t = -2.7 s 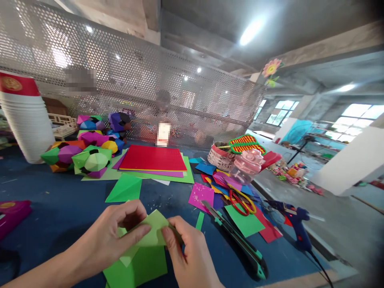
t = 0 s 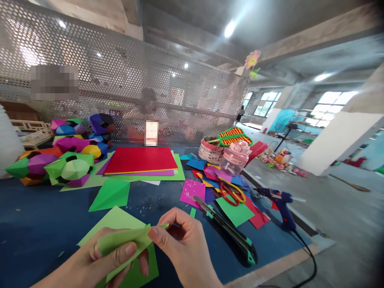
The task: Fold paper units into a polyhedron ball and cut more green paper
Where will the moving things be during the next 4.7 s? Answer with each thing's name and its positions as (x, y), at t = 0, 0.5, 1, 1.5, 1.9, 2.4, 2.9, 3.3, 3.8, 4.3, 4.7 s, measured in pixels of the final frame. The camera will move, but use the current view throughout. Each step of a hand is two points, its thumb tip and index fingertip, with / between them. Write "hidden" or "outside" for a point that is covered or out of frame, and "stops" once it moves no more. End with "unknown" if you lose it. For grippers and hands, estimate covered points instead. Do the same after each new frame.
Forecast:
light green folding paper: (126, 244) (128, 245) (129, 246) (132, 240) (117, 242) (126, 213) (127, 215) (127, 214) (119, 192) (126, 192) (129, 191)
left hand: (142, 243)/(143, 275) (142, 244)/(144, 275) (143, 243)/(141, 282) (143, 238)/(145, 270) (141, 235)/(135, 273) (133, 215)/(132, 218) (134, 214)/(126, 222) (132, 213)/(130, 212) (120, 196)/(121, 195) (121, 196)/(124, 200) (120, 195)/(125, 197)
right hand: (144, 232)/(159, 234) (146, 233)/(163, 239) (158, 226)/(167, 245) (172, 205)/(161, 226) (127, 225)/(129, 231) (137, 198)/(144, 208) (137, 202)/(142, 212) (140, 200)/(149, 213) (134, 180)/(142, 191) (140, 180)/(147, 191) (141, 181)/(149, 192)

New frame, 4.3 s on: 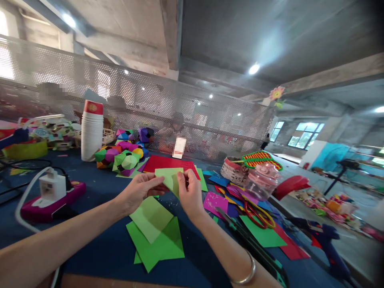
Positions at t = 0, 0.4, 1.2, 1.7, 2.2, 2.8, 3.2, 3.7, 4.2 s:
light green folding paper: (170, 178) (172, 179) (163, 185) (162, 177) (161, 178) (165, 188) (163, 191) (166, 186) (164, 187)
left hand: (169, 178)/(167, 184) (168, 178)/(168, 183) (170, 189)/(168, 188) (164, 177)/(162, 175) (161, 178)/(161, 176) (172, 191)/(168, 188) (175, 195)/(171, 194) (179, 196)/(174, 205) (179, 195)/(170, 214)
right hand: (180, 172)/(183, 183) (180, 173)/(184, 184) (168, 184)/(173, 186) (170, 180)/(170, 181) (177, 178)/(172, 183) (177, 177)/(175, 190) (168, 184)/(177, 196) (175, 180)/(182, 194) (173, 181)/(181, 196)

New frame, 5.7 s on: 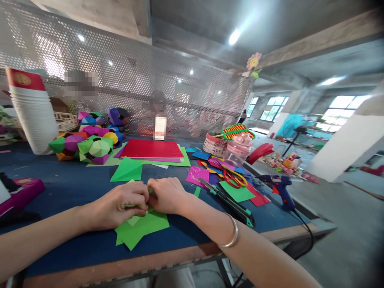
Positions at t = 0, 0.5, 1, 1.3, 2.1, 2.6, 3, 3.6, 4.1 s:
light green folding paper: (137, 213) (142, 208) (147, 205) (147, 205) (147, 204) (147, 205) (133, 207) (144, 207) (146, 205)
red and yellow scissors: (230, 176) (230, 176) (230, 176) (230, 176) (228, 174) (231, 169) (153, 191) (174, 182) (183, 182)
left hand: (146, 206)/(143, 215) (141, 213)/(144, 215) (141, 209)/(146, 208) (139, 210)/(152, 205) (139, 210)/(154, 203) (139, 210)/(157, 175) (136, 211)/(156, 174) stops
right hand: (148, 196)/(150, 191) (162, 190)/(166, 184) (188, 183)/(185, 180) (217, 189)/(220, 189) (229, 176)/(228, 176) (220, 167)/(224, 165) (141, 190)/(147, 180) (164, 183)/(167, 177) (174, 182)/(177, 176)

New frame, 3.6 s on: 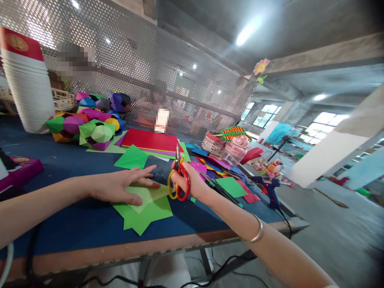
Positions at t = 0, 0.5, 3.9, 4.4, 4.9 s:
red and yellow scissors: (179, 175) (187, 175) (148, 189) (172, 186) (182, 184)
right hand: (169, 175)/(172, 169) (179, 175)/(182, 169) (137, 184)/(143, 176) (161, 180)/(167, 174) (171, 180)/(177, 174)

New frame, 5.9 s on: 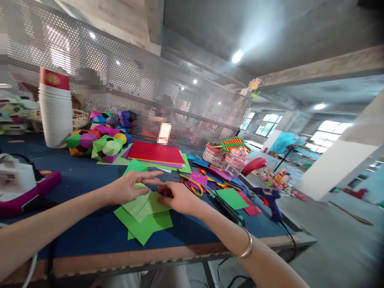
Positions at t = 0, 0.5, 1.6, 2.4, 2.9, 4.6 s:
light green folding paper: (147, 203) (150, 172) (159, 181) (160, 186) (160, 189) (144, 200)
left hand: (153, 190)/(165, 174) (154, 172)/(147, 173) (155, 176)/(152, 175) (147, 172)/(148, 175) (159, 176)/(149, 186) (154, 176)/(137, 183)
right hand: (159, 202)/(160, 196) (157, 173)/(161, 171) (161, 178)/(163, 172) (162, 177)/(159, 177) (164, 179)/(158, 180) (149, 193)/(160, 200)

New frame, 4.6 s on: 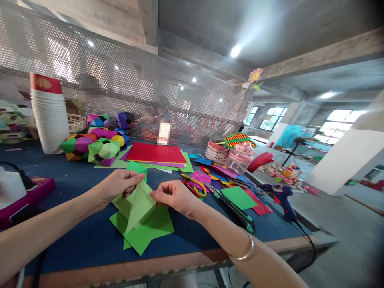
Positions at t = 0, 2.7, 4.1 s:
light green folding paper: (140, 205) (159, 221) (164, 231)
black and teal utility knife: (234, 210) outside outside
left hand: (150, 178)/(133, 186) (159, 246)/(173, 220) (161, 261)/(179, 270)
right hand: (144, 197)/(157, 203) outside/(201, 283) outside/(200, 278)

